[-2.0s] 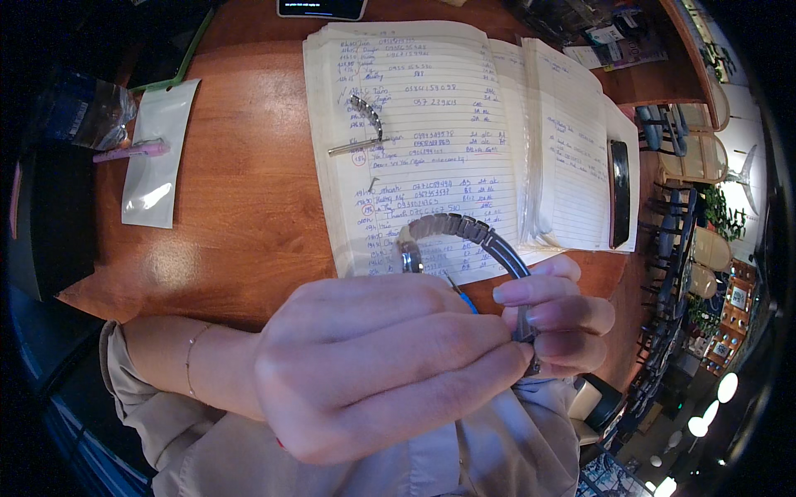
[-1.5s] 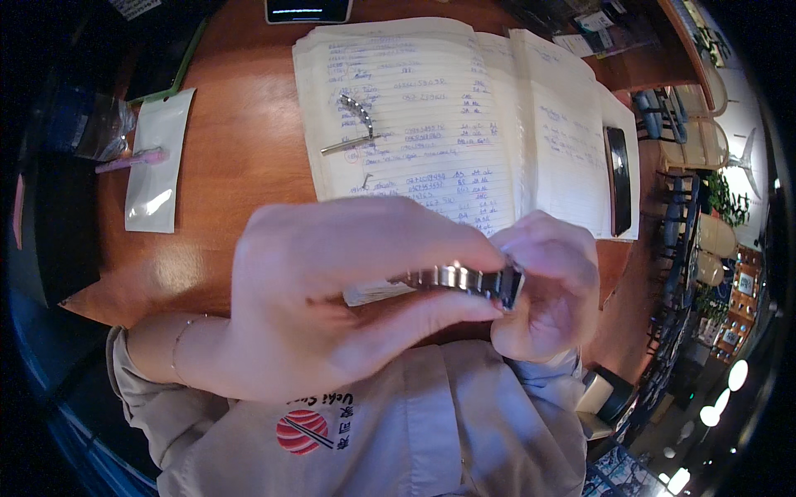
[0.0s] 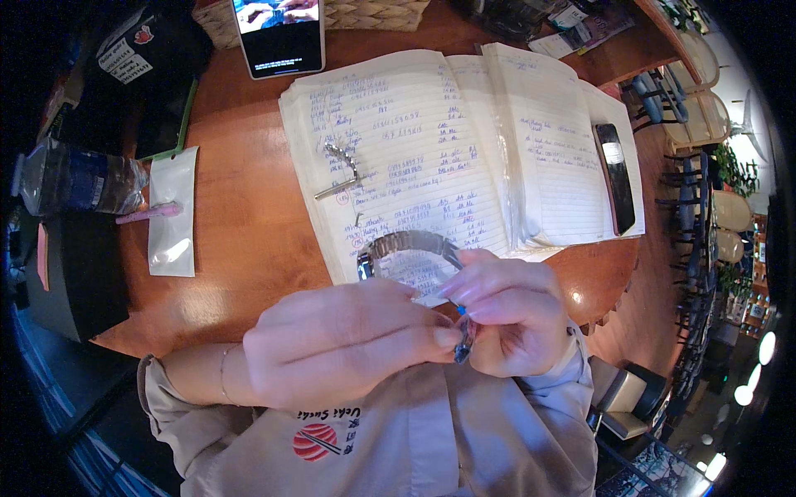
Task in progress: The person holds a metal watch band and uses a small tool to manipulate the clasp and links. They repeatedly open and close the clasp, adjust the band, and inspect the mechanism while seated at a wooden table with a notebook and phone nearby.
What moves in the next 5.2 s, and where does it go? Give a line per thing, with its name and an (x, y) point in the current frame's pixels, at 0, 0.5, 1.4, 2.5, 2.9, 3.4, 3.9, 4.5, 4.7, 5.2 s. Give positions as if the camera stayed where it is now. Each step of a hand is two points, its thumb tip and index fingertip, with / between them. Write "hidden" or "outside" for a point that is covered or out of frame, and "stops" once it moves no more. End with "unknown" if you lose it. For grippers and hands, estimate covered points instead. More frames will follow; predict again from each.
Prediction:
silver metal wristwatch: (420, 242) (418, 238) (403, 259) (408, 267) (408, 266) (414, 271) (419, 274) (421, 262) (423, 267) (416, 280)
left hand: (421, 351)/(442, 329) (418, 376)/(446, 359) (426, 362)/(445, 339) (424, 373)/(449, 346) (423, 371)/(450, 344) (426, 370)/(448, 342) (424, 373)/(451, 342) (438, 376)/(449, 353) (437, 384)/(450, 357) (417, 308)/(419, 261)
right hand: (447, 323)/(458, 298) (452, 351)/(454, 313) (451, 333)/(453, 306) (452, 344)/(451, 328) (460, 341)/(470, 338) (463, 344)/(472, 334) (470, 344)/(468, 335) (460, 355)/(469, 333) (459, 357)/(466, 336) (439, 299)/(452, 256)

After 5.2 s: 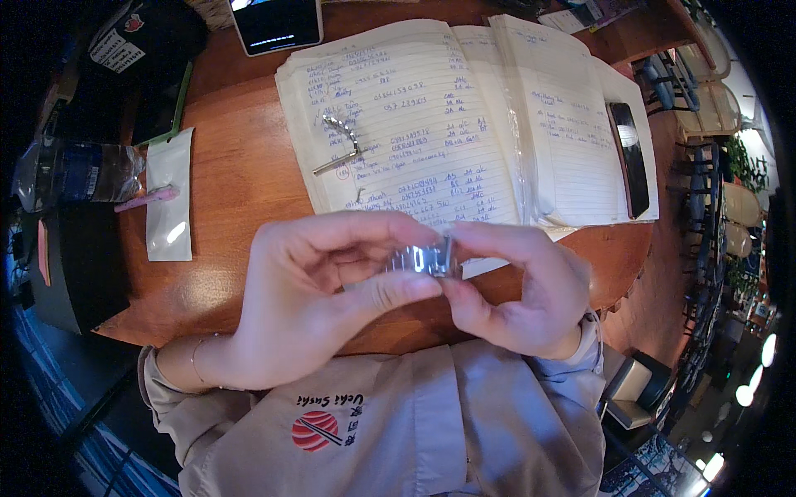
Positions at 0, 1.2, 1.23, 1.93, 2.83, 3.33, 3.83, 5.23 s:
silver metal wristwatch: (423, 260) (411, 247) (412, 247) (421, 270) (417, 252) (416, 248) (411, 251) (420, 253)
left hand: (423, 291)/(426, 238) (414, 268)/(406, 224) (414, 266)/(407, 222) (410, 255)/(414, 225) (422, 277)/(412, 229) (410, 263)/(409, 224) (404, 261)/(401, 229) (405, 253)/(410, 228)
right hand: (447, 281)/(462, 234) (435, 264)/(430, 223) (435, 263)/(431, 224) (436, 251)/(430, 217) (443, 253)/(426, 215) (434, 254)/(427, 209) (428, 258)/(432, 220) (430, 249)/(428, 217)

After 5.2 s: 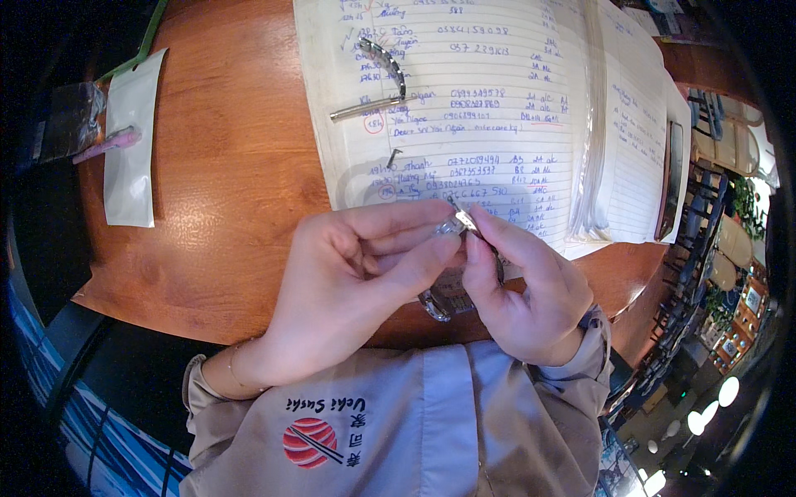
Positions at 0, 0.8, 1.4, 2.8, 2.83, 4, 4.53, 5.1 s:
silver metal wristwatch: (458, 248) (455, 257) (459, 276) (458, 262) (458, 262) (446, 243) (463, 231) (463, 255)
left hand: (443, 250)/(446, 211) (444, 252)/(448, 213) (440, 244)/(452, 225) (434, 254)/(444, 207) (434, 254)/(445, 207) (452, 262)/(447, 209) (467, 308)/(491, 285) (462, 348)/(468, 328)
right hand: (467, 243)/(479, 206) (473, 244)/(476, 211) (489, 261)/(490, 225) (477, 249)/(493, 214) (477, 249)/(493, 216) (476, 259)/(478, 239) (504, 315)/(525, 269) (491, 339)/(500, 313)

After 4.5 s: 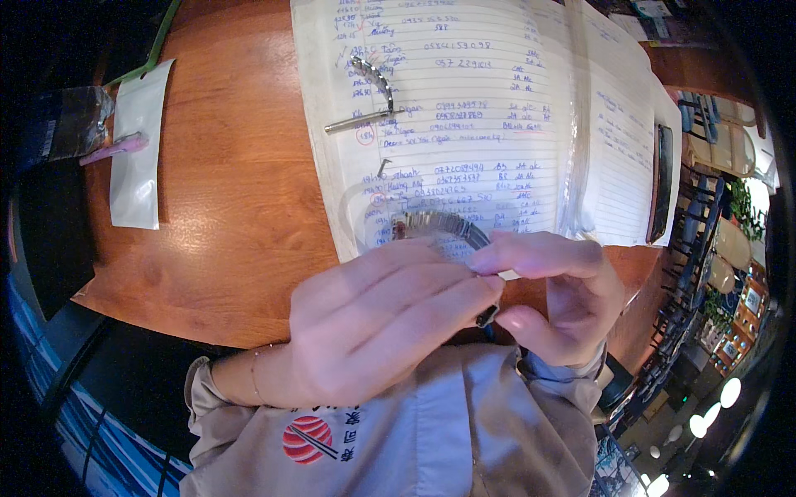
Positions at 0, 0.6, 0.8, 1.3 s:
silver metal wristwatch: (450, 234) (451, 256) (452, 256) (476, 250)
left hand: (456, 307)/(477, 283) (452, 345)/(456, 325) (455, 357)/(442, 343) (468, 375)/(449, 379)
right hand: (492, 314)/(509, 268) (480, 337)/(487, 311) (478, 348)/(487, 318) (510, 362)/(507, 346)

